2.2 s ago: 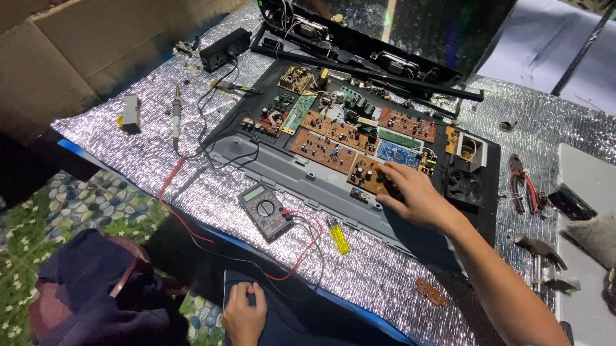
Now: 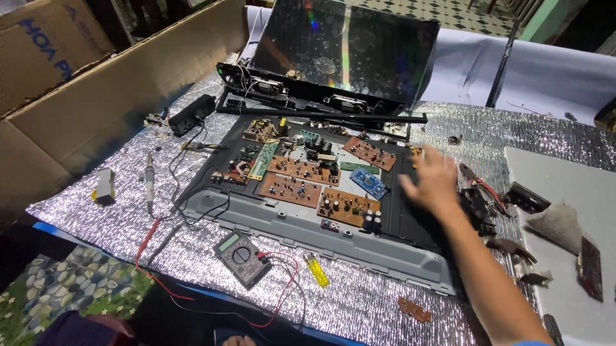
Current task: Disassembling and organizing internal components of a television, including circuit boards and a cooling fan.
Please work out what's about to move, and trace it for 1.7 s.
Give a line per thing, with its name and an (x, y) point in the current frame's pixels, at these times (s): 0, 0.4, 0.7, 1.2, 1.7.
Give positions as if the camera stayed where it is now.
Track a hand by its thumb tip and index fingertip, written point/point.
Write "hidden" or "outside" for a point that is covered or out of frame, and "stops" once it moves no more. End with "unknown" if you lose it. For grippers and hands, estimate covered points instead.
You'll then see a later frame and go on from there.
orange circuit board with aluminium heatsinks: (420, 157) (425, 175) stops
blue circuit board: (368, 183) (372, 169) (449, 164) hidden hidden
reddish-brown circuit board: (370, 153) (376, 149) (470, 152) (461, 160) (461, 160)
narrow green circuit strip: (358, 167) (355, 163) (406, 162) stops
tan circuit board: (303, 170) (303, 170) (303, 170) (303, 170) (280, 161)
right hand: (404, 178)/(413, 161) (362, 177)/(368, 157) (438, 170)/(453, 155) (298, 165)/(315, 132) (302, 159)/(309, 138)

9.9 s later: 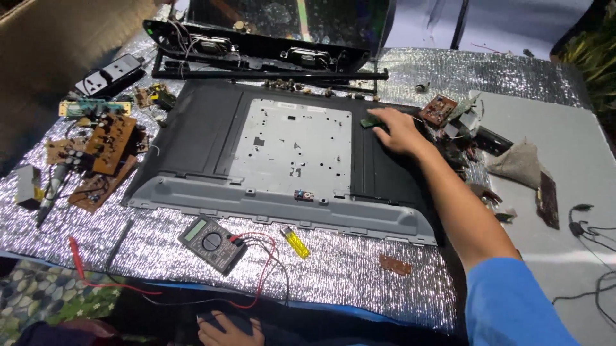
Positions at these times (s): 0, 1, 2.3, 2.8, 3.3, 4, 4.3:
black cooling fan: (456, 152) (444, 152) (454, 114) (383, 173) (360, 213) (368, 204) (374, 197)
narrow green circuit strip: (371, 122) (419, 112) stops
left hand: (251, 320)/(214, 312) (245, 317)/(208, 314) (221, 330)/(228, 323) (249, 232)/(247, 209) (325, 179)/(332, 223) (294, 185)/(302, 219) (324, 195)/(331, 232)
right hand: (375, 129)/(368, 111) (442, 167)/(446, 138) (473, 106)/(460, 99) (398, 167)/(390, 151) (361, 199)/(351, 182) (369, 193)/(362, 174) (381, 188)/(376, 169)

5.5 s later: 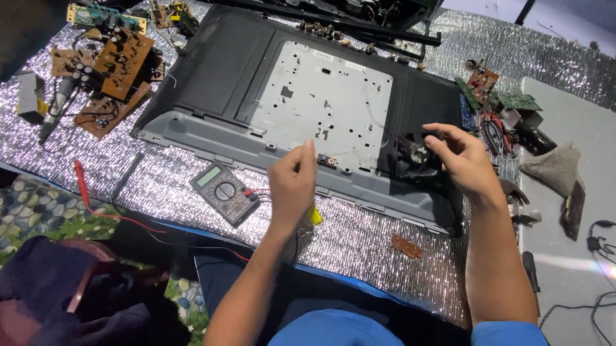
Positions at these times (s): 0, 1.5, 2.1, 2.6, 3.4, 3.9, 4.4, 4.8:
orange circuit board with aluminium heatsinks: (523, 117) (523, 117) (523, 117) (523, 117) (527, 123) (530, 103) (526, 87) (438, 91)
left hand: (311, 146)/(312, 177) (248, 243)/(251, 270) (206, 266)/(197, 270) (248, 268)/(202, 258) (248, 271)/(200, 264) unknown
right hand: (428, 140)/(423, 130) (419, 184)/(425, 138) (466, 177)/(485, 127) (498, 197)/(504, 183) (520, 110)/(553, 92) (538, 100)/(543, 107) (554, 84)/(542, 80) (466, 72)/(442, 93)

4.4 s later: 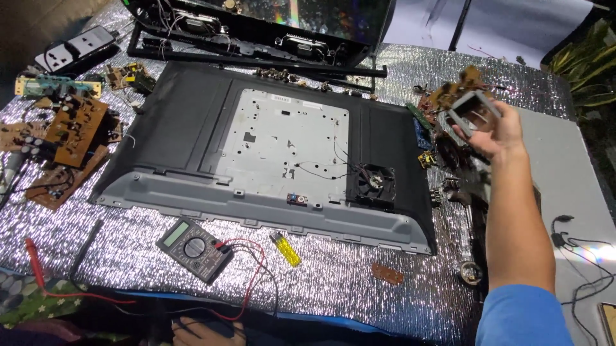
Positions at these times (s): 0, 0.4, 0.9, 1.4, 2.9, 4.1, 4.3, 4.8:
orange circuit board with aluminium heatsinks: (466, 106) (392, 117) (381, 121) (380, 121) (369, 119) (373, 122) (376, 121) (380, 129)
right hand: (488, 102)/(477, 98) (412, 99)/(396, 118) (397, 117)/(404, 129) (388, 131)/(396, 144) (369, 119)/(362, 121) (384, 146)/(387, 109) (389, 143)/(389, 108) (388, 155)/(394, 114)

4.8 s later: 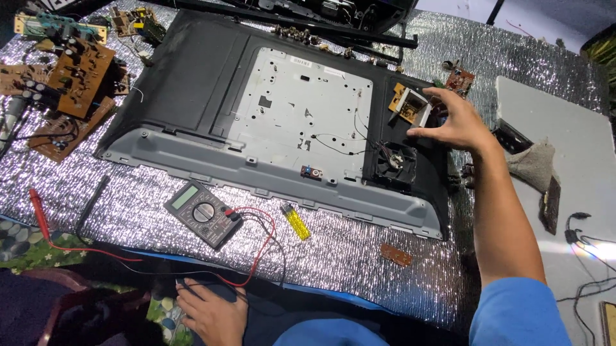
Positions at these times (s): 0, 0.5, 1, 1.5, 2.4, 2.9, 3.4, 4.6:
orange circuit board with aluminium heatsinks: (410, 105) (407, 115) (407, 118) (406, 108) (406, 92) (405, 90) (404, 89) (359, 79)
right hand: (413, 134)/(423, 91) (427, 133)/(419, 98) (423, 127)/(417, 96) (421, 115)/(416, 92) (415, 102)/(418, 74) (416, 110)/(423, 78) (409, 102)/(415, 72) (372, 96)/(357, 61)

